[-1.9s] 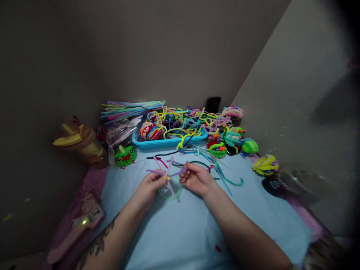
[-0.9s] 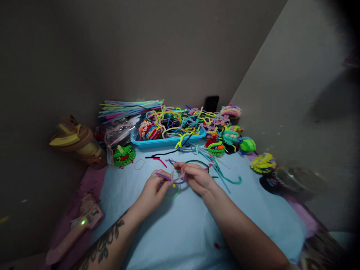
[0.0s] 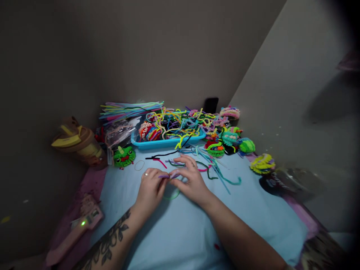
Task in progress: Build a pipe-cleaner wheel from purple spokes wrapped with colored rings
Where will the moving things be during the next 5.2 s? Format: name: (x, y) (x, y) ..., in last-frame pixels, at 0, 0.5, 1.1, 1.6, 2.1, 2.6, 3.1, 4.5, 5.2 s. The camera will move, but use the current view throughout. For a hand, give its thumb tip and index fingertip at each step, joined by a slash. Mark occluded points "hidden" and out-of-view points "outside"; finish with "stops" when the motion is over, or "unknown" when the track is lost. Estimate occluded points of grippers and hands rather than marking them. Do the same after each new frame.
purple pipe-cleaner spokes with yellow center: (170, 177) (178, 166) (167, 173) (166, 176) (165, 171) (172, 178) (172, 179) (174, 171) (171, 184)
left hand: (167, 179)/(170, 179) (172, 179)/(167, 169) (169, 176)/(169, 178) (168, 176)/(168, 179) (166, 173)/(165, 173) (171, 179)/(170, 184) (171, 179)/(171, 184) (164, 170)/(162, 176) (164, 171)/(164, 179)
right hand: (171, 180)/(170, 175) (180, 165)/(183, 166) (169, 175)/(171, 173) (180, 167)/(181, 167) (181, 166)/(179, 160) (172, 175)/(174, 176) (182, 165)/(180, 166) (175, 173)/(177, 173) (171, 187)/(172, 185)

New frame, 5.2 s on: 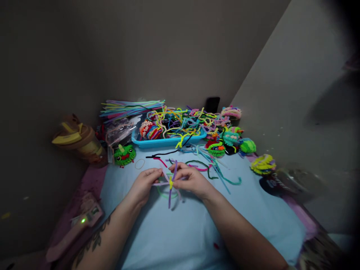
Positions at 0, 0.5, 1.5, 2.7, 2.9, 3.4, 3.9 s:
purple pipe-cleaner spokes with yellow center: (171, 183) (173, 163) (178, 167) (170, 171) stops
left hand: (164, 170)/(164, 178) (165, 168)/(167, 170) (162, 168)/(160, 174) (171, 174)/(171, 178) (172, 175)/(171, 176) (171, 177)/(172, 178) (171, 177)/(173, 179)
right hand: (171, 186)/(173, 184) (178, 167)/(176, 167) (178, 168)/(180, 170) (170, 173)/(170, 173) (170, 173)/(172, 173) (170, 172)/(172, 171) (169, 171)/(168, 172)

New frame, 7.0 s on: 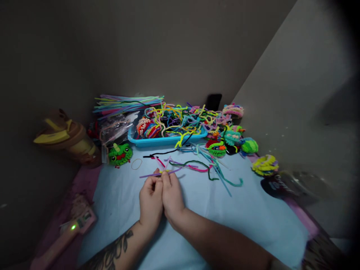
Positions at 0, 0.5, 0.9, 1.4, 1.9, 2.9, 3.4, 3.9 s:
purple pipe-cleaner spokes with yellow center: (164, 173) (165, 170) (177, 161) (166, 167) (166, 175) (168, 173) (175, 168) (189, 162)
left hand: (162, 179)/(162, 185) (165, 176)/(166, 182) (152, 165)/(156, 165) (162, 173)/(162, 174) (169, 179)/(170, 177) (169, 177)/(169, 179) (166, 177)/(165, 179) (166, 180)/(162, 179)
right hand: (164, 173)/(162, 179) (165, 169)/(164, 174) (177, 162)/(177, 164) (173, 167)/(170, 166) (170, 171)/(172, 172) (171, 168)/(174, 170) (174, 167)/(175, 172) (191, 154)/(193, 160)

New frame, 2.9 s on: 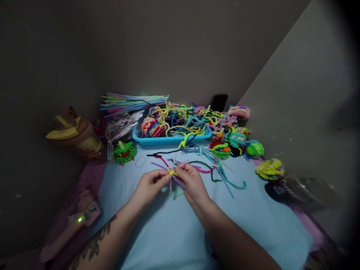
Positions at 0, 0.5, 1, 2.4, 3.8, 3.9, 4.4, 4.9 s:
purple pipe-cleaner spokes with yellow center: (172, 173) (178, 168) (192, 163) (192, 138) (195, 137) stops
green pipe-cleaner ring: (175, 185) (175, 185) (175, 185) (191, 127) (202, 125) (202, 125) (200, 124) (199, 124)
left hand: (172, 177)/(172, 179) (170, 177)/(168, 178) (169, 180)/(165, 179) (186, 122)/(185, 128) (199, 120)/(196, 125) (197, 120)/(196, 125) (196, 121)/(197, 123) (197, 119)/(190, 117)
right hand: (175, 168)/(177, 170) (178, 167)/(178, 172) (195, 155)/(196, 160) (193, 128)/(189, 128) (201, 126)/(198, 129) (201, 125)/(196, 124) (202, 124)/(194, 118) (200, 125)/(194, 119)

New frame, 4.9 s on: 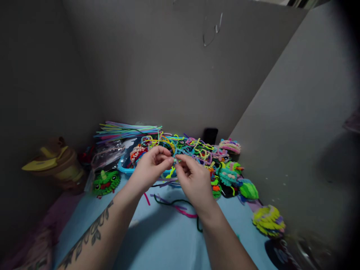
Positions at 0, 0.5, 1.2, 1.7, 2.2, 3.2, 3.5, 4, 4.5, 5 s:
purple pipe-cleaner spokes with yellow center: (173, 176) (173, 175) (174, 179) (176, 180) (176, 179) (177, 173) (182, 168) (183, 178) (181, 168) (177, 166)
green pipe-cleaner ring: (176, 165) (176, 164) (176, 165) (177, 166) (178, 165) (180, 164) (177, 160) (182, 169) (180, 159) (179, 158)
left hand: (175, 160)/(170, 156) (178, 165)/(172, 156) (176, 160)/(172, 155) (175, 161)/(171, 155) (177, 163)/(172, 155) (172, 157)/(169, 153) (170, 154)/(165, 150) (177, 166)/(176, 172) (171, 155)/(170, 160) (174, 155)/(173, 154)
right hand: (180, 164)/(174, 157) (180, 165)/(175, 158) (180, 165)/(174, 158) (180, 164)/(173, 160) (181, 163)/(176, 163) (195, 157)/(190, 147) (190, 157)/(186, 152) (184, 164)/(178, 165) (181, 164)/(179, 164) (178, 165)/(176, 169)

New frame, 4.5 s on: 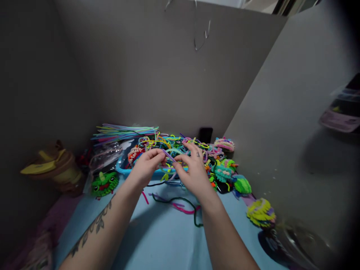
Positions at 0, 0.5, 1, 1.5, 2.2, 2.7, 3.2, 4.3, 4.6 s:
left hand: (167, 154)/(166, 159) (169, 154)/(169, 153) (168, 154)/(167, 152) (171, 158)/(167, 156) (173, 166)/(175, 168) (174, 164)/(174, 159) (173, 165)/(172, 164) (178, 191)/(188, 179) (168, 169)/(177, 166)
right hand: (176, 162)/(174, 162) (174, 163)/(172, 168) (170, 167)/(170, 171) (178, 161)/(170, 158) (181, 160)/(174, 162) (178, 163)/(174, 163) (178, 163)/(176, 165) (187, 158)/(185, 163) (175, 164)/(170, 167)

